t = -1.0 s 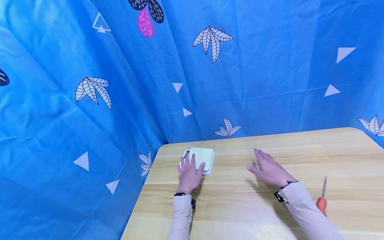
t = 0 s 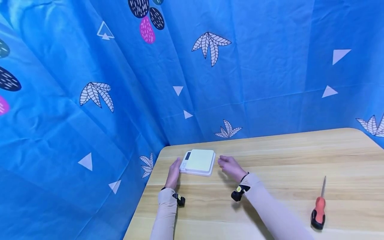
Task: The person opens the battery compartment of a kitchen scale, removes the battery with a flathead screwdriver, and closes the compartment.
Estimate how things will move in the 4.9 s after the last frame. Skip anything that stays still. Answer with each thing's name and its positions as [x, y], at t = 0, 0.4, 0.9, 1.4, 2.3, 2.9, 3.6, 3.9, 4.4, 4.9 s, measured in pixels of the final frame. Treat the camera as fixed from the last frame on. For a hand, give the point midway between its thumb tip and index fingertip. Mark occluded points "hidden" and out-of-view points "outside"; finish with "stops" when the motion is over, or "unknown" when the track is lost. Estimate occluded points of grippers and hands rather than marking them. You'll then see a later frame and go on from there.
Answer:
white digital kitchen scale: [198, 162] [198, 162] [199, 162] [203, 165] [215, 169] [222, 171] [222, 171] [222, 171] [223, 171] [226, 173]
left hand: [175, 159] [178, 159] [179, 160] [183, 162] [196, 169] [206, 176] [198, 162] [202, 162] [204, 163] [206, 168]
right hand: [217, 159] [211, 162] [211, 164] [214, 166] [227, 168] [236, 168] [242, 180] [240, 182] [238, 181] [242, 180]

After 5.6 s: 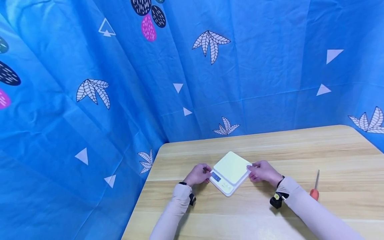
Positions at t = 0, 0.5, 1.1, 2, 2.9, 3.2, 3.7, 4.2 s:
white digital kitchen scale: [230, 173] [235, 175] [237, 176] stops
left hand: [210, 175] [217, 181] [222, 189] [223, 191] [217, 176] [218, 173] stops

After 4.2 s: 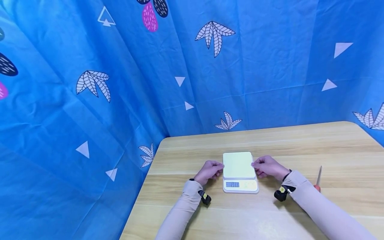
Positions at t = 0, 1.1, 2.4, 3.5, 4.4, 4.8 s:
white digital kitchen scale: [239, 172] [238, 162] [241, 159] [243, 167] [242, 171] [243, 173]
left hand: [222, 168] [220, 155] [223, 162] [225, 173] stops
right hand: [251, 168] [252, 155] [255, 159] [258, 172] [257, 178] [257, 180]

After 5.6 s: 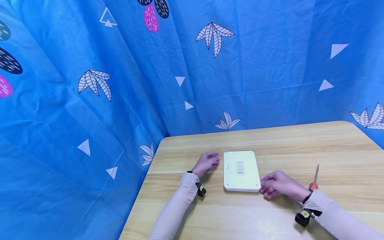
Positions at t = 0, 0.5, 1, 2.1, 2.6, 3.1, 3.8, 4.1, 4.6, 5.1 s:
small white battery cover: [230, 168] [230, 168] [231, 168] [233, 173] [236, 175] [242, 176] [248, 176] stops
left hand: [217, 157] [223, 156] [225, 156] [220, 164] [219, 170] [223, 175] [229, 176] [229, 176] [227, 174] [225, 170]
right hand: [259, 185] [256, 193] [256, 195] [264, 183] [265, 176] [265, 166] [263, 159] stops

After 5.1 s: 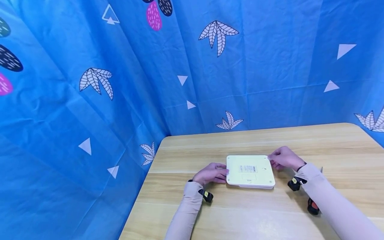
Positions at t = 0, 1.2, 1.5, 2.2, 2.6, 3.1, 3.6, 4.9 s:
small white battery cover: [249, 177] [246, 176] [246, 176] [246, 176] [245, 175] [245, 174] [245, 173] [256, 172]
right hand: [268, 160] [251, 172] [250, 176] [248, 179] [249, 179] [250, 180] [250, 179] [255, 171]

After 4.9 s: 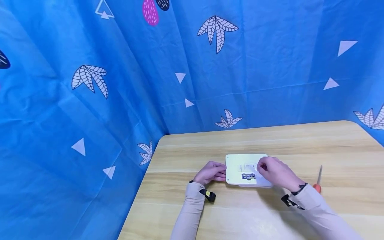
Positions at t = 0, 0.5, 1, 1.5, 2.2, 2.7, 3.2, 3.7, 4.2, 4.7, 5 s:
small white battery cover: [257, 173] [269, 172] [280, 171] [286, 179] [285, 184] stops
right hand: [256, 171] [270, 170] [284, 173] [291, 181] [289, 189] [290, 189] [291, 188] [298, 186] [310, 195] [315, 204] [312, 203]

